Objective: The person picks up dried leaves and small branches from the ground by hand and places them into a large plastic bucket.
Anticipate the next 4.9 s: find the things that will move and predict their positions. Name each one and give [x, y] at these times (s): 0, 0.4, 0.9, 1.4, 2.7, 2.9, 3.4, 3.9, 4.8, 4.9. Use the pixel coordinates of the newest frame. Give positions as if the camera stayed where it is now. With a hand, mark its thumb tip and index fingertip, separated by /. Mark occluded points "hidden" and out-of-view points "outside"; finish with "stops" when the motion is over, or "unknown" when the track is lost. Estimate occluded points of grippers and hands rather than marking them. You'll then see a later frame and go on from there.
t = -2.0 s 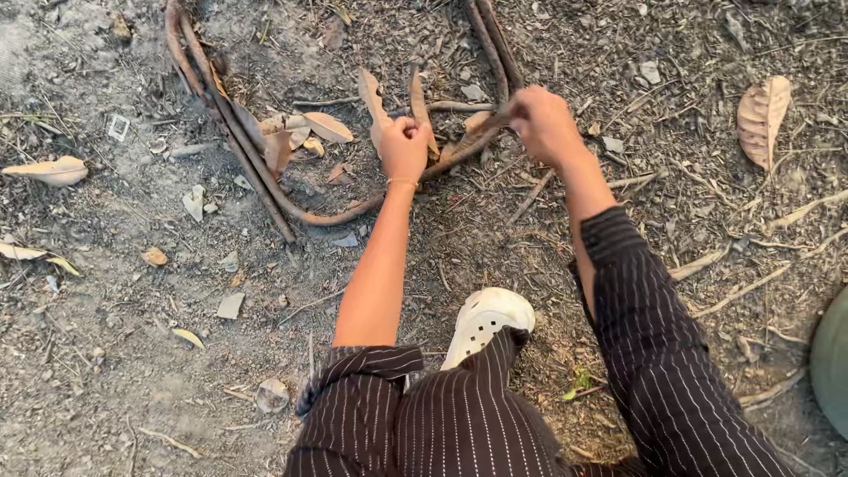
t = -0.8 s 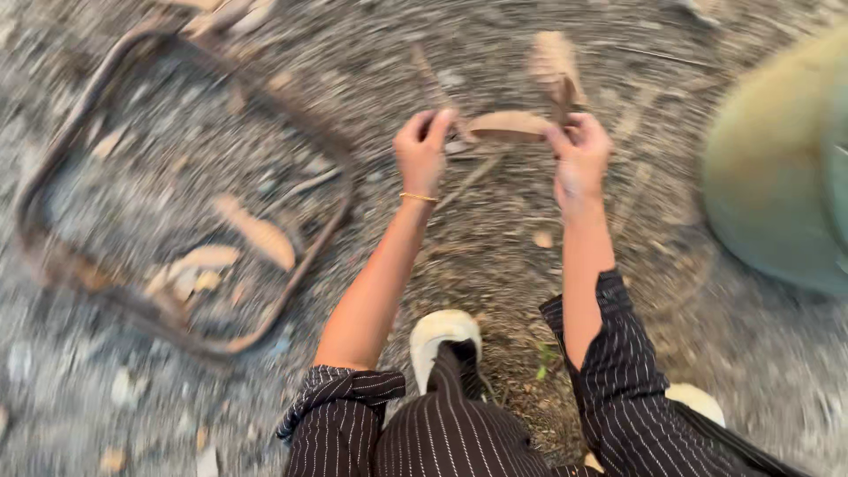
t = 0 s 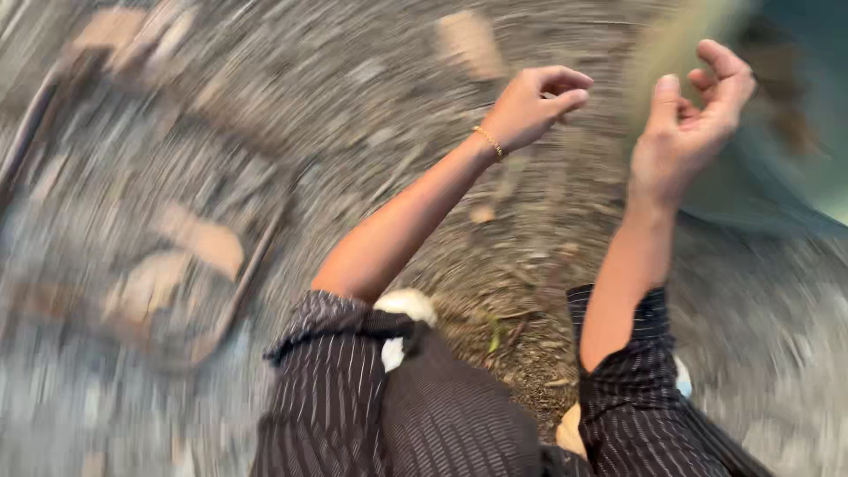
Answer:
large green plastic bucket: [762, 119] [762, 119] [762, 119] [762, 119] [762, 119] [762, 119] [762, 119] [762, 119] [664, 15] [652, 7]
long ragged tan leaf: [201, 238] [201, 238] [406, 147] [360, 157] [269, 171] [245, 175] [164, 284] [384, 43] [672, 21] outside
bunch of ribbed brown leaves: [146, 285] [146, 285] [324, 139] [259, 150] [201, 177] [185, 181] [70, 370] [280, 80] outside outside
left hand: [581, 90]/[585, 77] [415, 115]/[416, 106] [328, 143]/[314, 116] [259, 152]/[257, 153] [257, 208]/[198, 187] [242, 214]/[203, 203] [112, 357]/[106, 358] [312, 94]/[304, 92] [434, 37]/[435, 27] [390, 78]/[397, 67]
right hand: [662, 90]/[697, 56] [503, 137]/[504, 118] [445, 177]/[443, 152] [400, 193]/[411, 170] [306, 203]/[304, 182] [286, 206]/[284, 188] [199, 310]/[201, 307] [387, 106]/[393, 108] [622, 54]/[616, 43] [629, 24]/[624, 14]

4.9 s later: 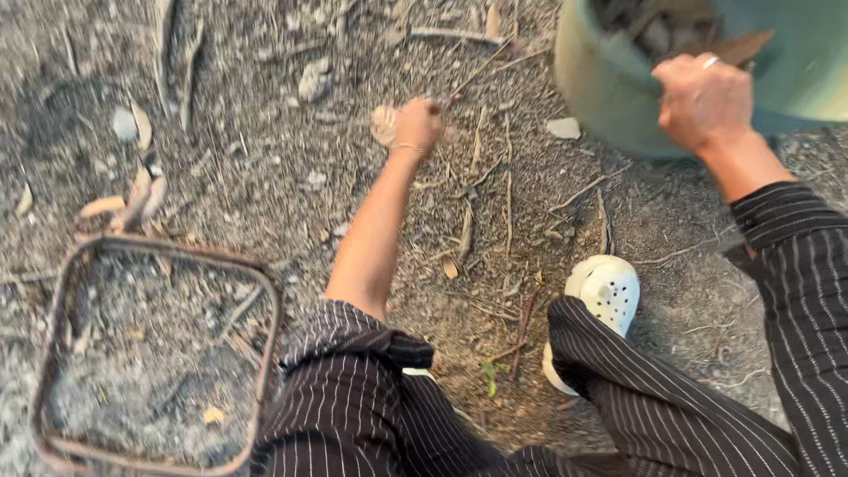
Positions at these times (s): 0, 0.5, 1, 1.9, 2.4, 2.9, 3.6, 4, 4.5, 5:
large green plastic bucket: [709, 64] [691, 58] [691, 58] [691, 58] [647, 16] [831, 16] outside stops
long ragged tan leaf: [735, 50] outside stops
broad ribbed tan leaf: [386, 126] [383, 123] [362, 145] [589, 7] outside stops
small slim tan leaf: [493, 20] [493, 20] [493, 27] outside hidden hidden hidden hidden hidden hidden
small yellowish tan leaf: hidden hidden hidden hidden hidden [781, 54] [720, 92] outside hidden hidden
left hand: [437, 116]/[444, 107] [409, 164]/[409, 150] [391, 152]/[391, 149] outside [639, 6]/[635, 6] outside [715, 91]/[720, 97] outside outside outside
right hand: [674, 97]/[670, 87] [561, 114]/[560, 89] [491, 49]/[493, 35] [770, 25]/outside [807, 109]/[804, 98] outside [810, 86]/[805, 87] outside outside outside

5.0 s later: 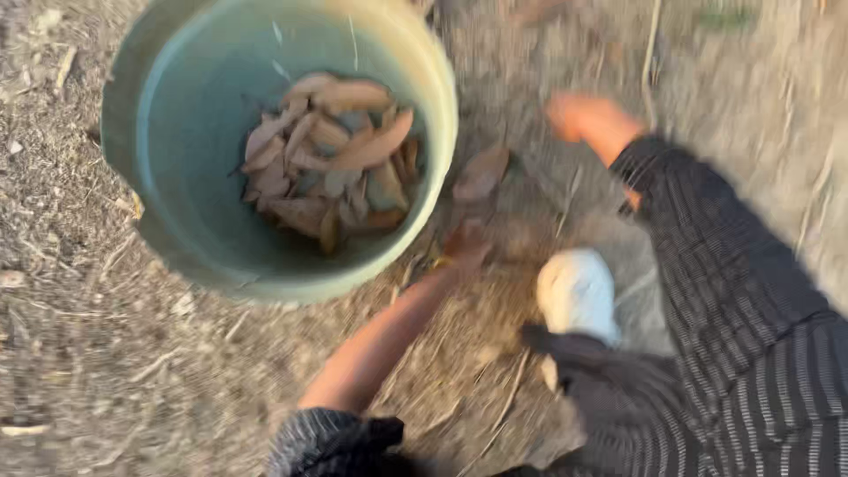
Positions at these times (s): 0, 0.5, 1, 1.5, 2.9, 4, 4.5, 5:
large green plastic bucket: [281, 146] [281, 146] [281, 146] [281, 146] [314, 152] [215, 131] [180, 25] outside
wide oval brown leaf: [481, 174] [482, 178] [469, 62] [328, 154] [328, 154] hidden hidden hidden
thin pale dried leaf: hidden [588, 25] outside [383, 97] hidden hidden hidden hidden
slender reddish brown leaf: [541, 11] [541, 11] [541, 11] [541, 11] [349, 80] hidden hidden hidden
small crumpled brown leaf: hidden hidden hidden hidden hidden [201, 189] [201, 189] [225, 189]
left hand: [493, 243]/[483, 224] [477, 190]/[470, 188] [482, 119]/[455, 94] [484, 170]/[444, 143] [465, 180]/[455, 161] [232, 193]/[224, 190] [189, 222]/[182, 211] [245, 201]/[240, 190]
right hand: [566, 126]/[560, 118] [579, 70]/[584, 44] [554, 7]/outside [429, 21]/[404, 3] [419, 70]/[414, 9] [296, 97]/[284, 62] unknown

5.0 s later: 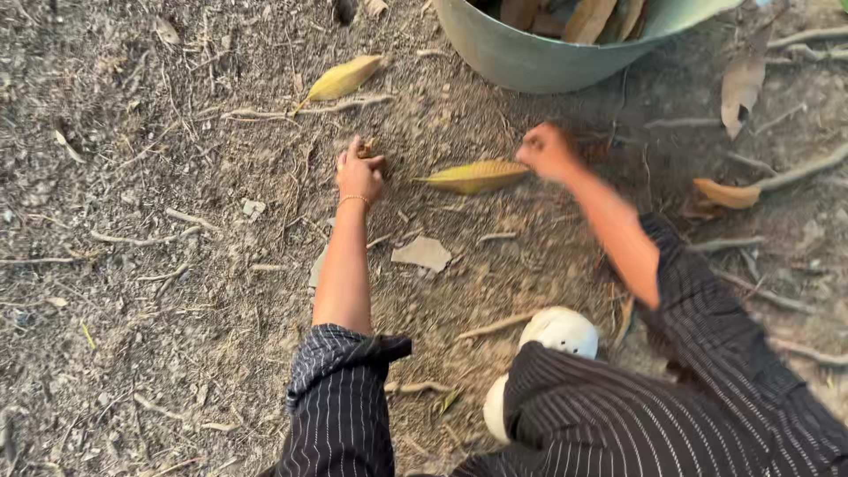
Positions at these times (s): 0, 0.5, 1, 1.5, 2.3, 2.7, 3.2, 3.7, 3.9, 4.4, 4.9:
large green plastic bucket: [576, 37] [576, 37] [576, 37] [576, 37] [576, 37] [576, 37] [576, 37] outside outside outside outside
yellow-brown leaf: [474, 176] [481, 137] hidden hidden outside stops
small crumpled brown leaf: [372, 155] [371, 93] outside hidden hidden hidden hidden hidden hidden hidden hidden
bright yellow leaf: [343, 78] [343, 78] [343, 78] [343, 78] [315, 69] outside outside hidden hidden hidden hidden
curled orange leaf: [726, 193] [726, 193] [726, 193] [705, 201] [520, 52] stops
small dark reddish leaf: [701, 211] [701, 211] hidden hidden [702, 201] [698, 197] outside hidden hidden hidden hidden
torn pale brown leaf: [743, 82] [743, 82] [743, 82] [743, 82] [743, 82] [743, 82] [743, 82] [743, 82] [743, 82] [743, 82] [793, 28]
left hand: [375, 174]/[382, 161] [378, 122]/[380, 98] outside [380, 112]/[381, 109] [366, 79]/[363, 56] outside [592, 83]/[636, 10] outside outside [711, 57]/[713, 48] outside
right hand: [520, 153]/[528, 141] [515, 162]/[519, 156] [657, 78]/[648, 62] [699, 187]/[711, 179] [700, 206]/[705, 185] [699, 203]/[710, 192] outside outside [830, 10]/outside [758, 31]/[764, 48] outside

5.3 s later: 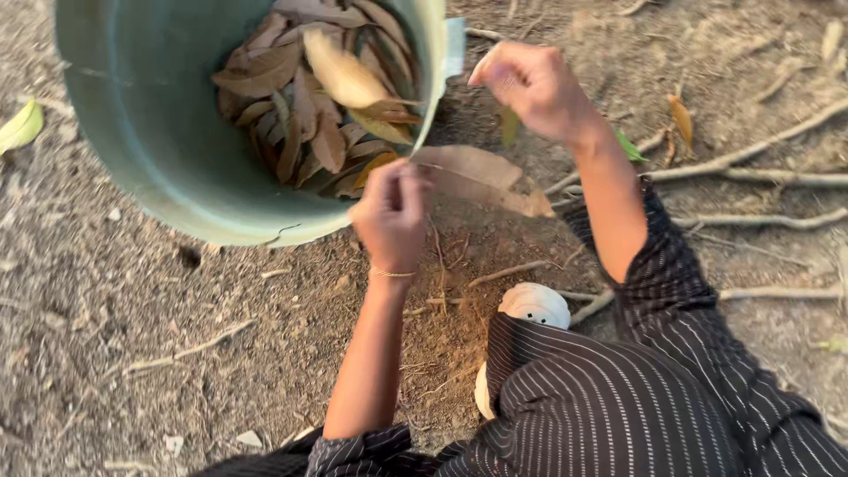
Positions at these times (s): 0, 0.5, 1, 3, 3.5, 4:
large green plastic bucket: [252, 106] [252, 106] [269, 102] outside outside outside
torn pale brown leaf: [480, 179] [360, 86] [329, 108] hidden hidden hidden
small orange-brown leaf: [681, 121] [676, 111] [634, 36] hidden hidden hidden
narrow olive yellow leaf: [509, 126] [509, 126] [509, 126] [508, 143] outside outside
left hand: [410, 166]/[413, 162] [363, 109]/[315, 87] [426, 170]/[428, 140] outside outside outside
right hand: [493, 77]/[490, 91] [657, 134]/[663, 129] [621, 81]/[626, 60] [495, 88]/[511, 94] outside outside

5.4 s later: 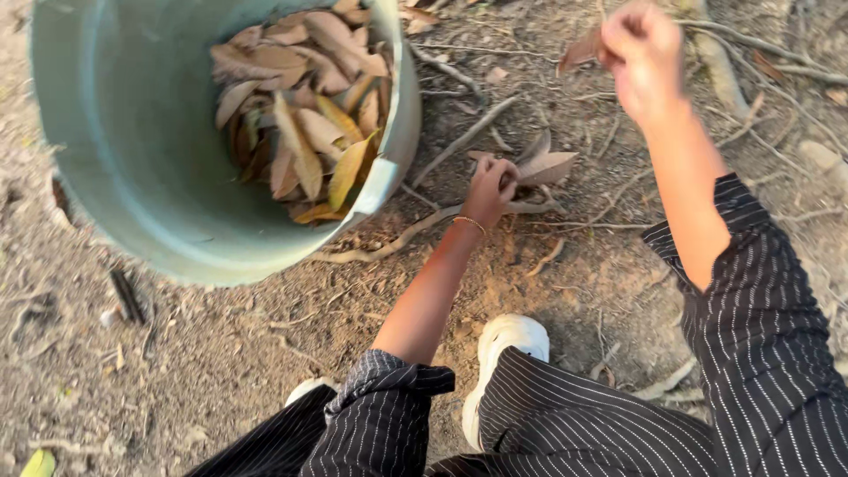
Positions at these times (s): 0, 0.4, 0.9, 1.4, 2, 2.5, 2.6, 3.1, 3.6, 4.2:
large green plastic bucket: [225, 126] [225, 126] [264, 156] [265, 119] [155, 71] outside stops
pinkish brown leaf: [583, 50] [354, 76] hidden hidden hidden hidden hidden hidden hidden hidden
pair of grey-brown leaves: [541, 164] [495, 197] [293, 161] [184, 228] hidden hidden hidden hidden hidden hidden
small narrow yellowish leaf: hidden hidden hidden hidden hidden [399, 96] [399, 96] [411, 92] outside outside
curled brown dried leaves: hidden hidden hidden hidden hidden outside outside [427, 4] [413, 15] outside
left hand: [512, 184]/[511, 176] [460, 235]/[456, 223] [289, 217]/[273, 211] [200, 220]/[173, 206] [151, 195]/[140, 185] [355, 129]/[351, 116] [381, 116]/[374, 96] [408, 105]/[405, 94] outside outside
right hand: [594, 42]/[598, 36] [402, 18]/[395, 9] [415, 50]/[412, 55] [408, 85]/[400, 57] outside/[203, 15] outside outside outside [426, 13]/[420, 2] outside

